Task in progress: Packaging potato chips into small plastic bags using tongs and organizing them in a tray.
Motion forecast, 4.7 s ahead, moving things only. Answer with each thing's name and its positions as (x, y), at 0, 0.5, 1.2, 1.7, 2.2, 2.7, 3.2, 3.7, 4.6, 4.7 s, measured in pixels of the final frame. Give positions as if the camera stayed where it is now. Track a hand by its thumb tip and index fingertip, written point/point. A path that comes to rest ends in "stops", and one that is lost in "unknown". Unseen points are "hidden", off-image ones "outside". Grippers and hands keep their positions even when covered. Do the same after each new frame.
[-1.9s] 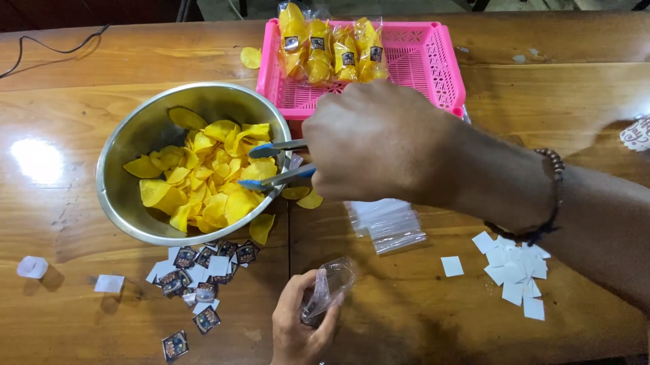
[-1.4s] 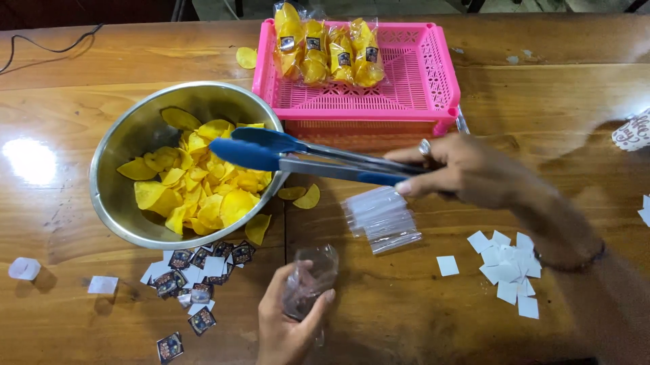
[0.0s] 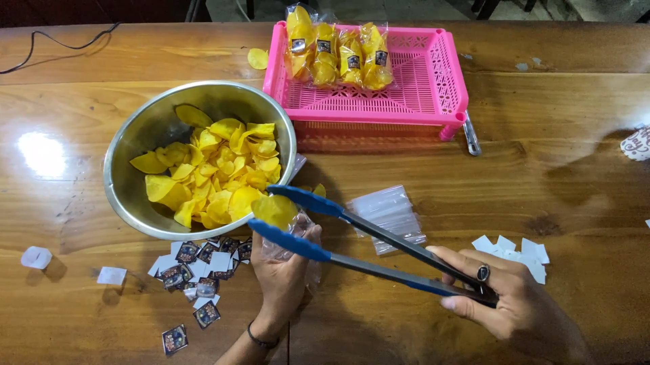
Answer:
metal tongs with blue tips: (381, 253) (388, 260) (360, 111) (365, 105) (411, 108) (476, 69) (431, 81) (414, 84) (328, 129) (324, 121)
small clear plastic bag: (292, 240) (290, 241) (323, 218) (335, 218) (354, 227) (382, 204) (383, 207) (369, 211) (363, 223) (365, 224)
small yellow potato chip: (274, 211) (273, 222) (330, 208) (329, 233) (354, 246) (348, 231) (348, 232) (346, 225) (333, 228) (334, 228)
left hand: (314, 234)/(286, 209) (311, 233)/(282, 205) (351, 218)/(329, 181) (350, 231)/(320, 189) (364, 252)/(350, 231) (344, 224)/(344, 211) (345, 232)/(343, 217) (324, 212)/(339, 200) (318, 208)/(334, 210) (318, 209)/(335, 210)
right hand: (446, 304)/(432, 252) (458, 312)/(441, 257) (349, 210)/(360, 180) (362, 208)/(359, 171) (377, 202)/(367, 165) (425, 154)/(434, 125) (404, 171)/(418, 132) (384, 181)/(392, 146) (354, 153)/(361, 107) (335, 146)/(345, 99)

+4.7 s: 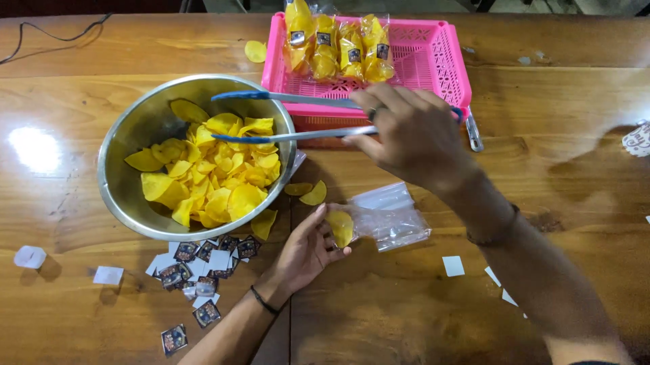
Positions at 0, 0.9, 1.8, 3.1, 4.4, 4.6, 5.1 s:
metal tongs with blue tips: (330, 118) (336, 114) (326, 131) (490, 140) (479, 141) (474, 151) (463, 160)
small clear plastic bag: (371, 223) (351, 206) (347, 211) (332, 178) (337, 177) (335, 184) (329, 190)
small yellow potato chip: (339, 227) (324, 215) (327, 217) (317, 203) (322, 208) stops
large yellow potato chip: hidden (232, 159) (231, 162) (364, 141) (358, 142) (354, 157) (343, 170)
left hand: (323, 209)/(340, 209) (305, 203)/(317, 200) (308, 204)/(324, 203) (293, 197)/(314, 191) (312, 205)/(325, 196) (313, 205)/(325, 194) (316, 211)/(323, 192)
right hand: (342, 143)/(352, 95) (371, 140)/(377, 122) (340, 143)/(351, 120) (540, 155)/(525, 134) (535, 155)/(521, 139) (531, 161)/(519, 142) (523, 169)/(510, 151)

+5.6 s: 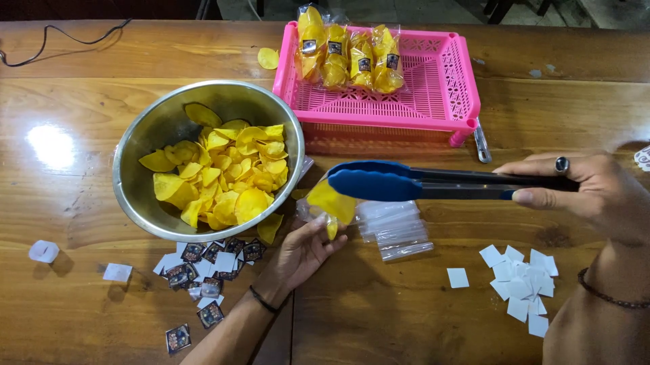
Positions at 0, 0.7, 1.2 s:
metal tongs with blue tips: (452, 185) (387, 117) (430, 86)
small clear plastic bag: (323, 209) (331, 208) (352, 181)
small yellow potato chip: (331, 226) (330, 227) (347, 221)
large yellow potato chip: (331, 201) (342, 198) (347, 182)
right hand: (519, 197)/(500, 172) (383, 214)/(382, 163) (378, 171)/(377, 132)

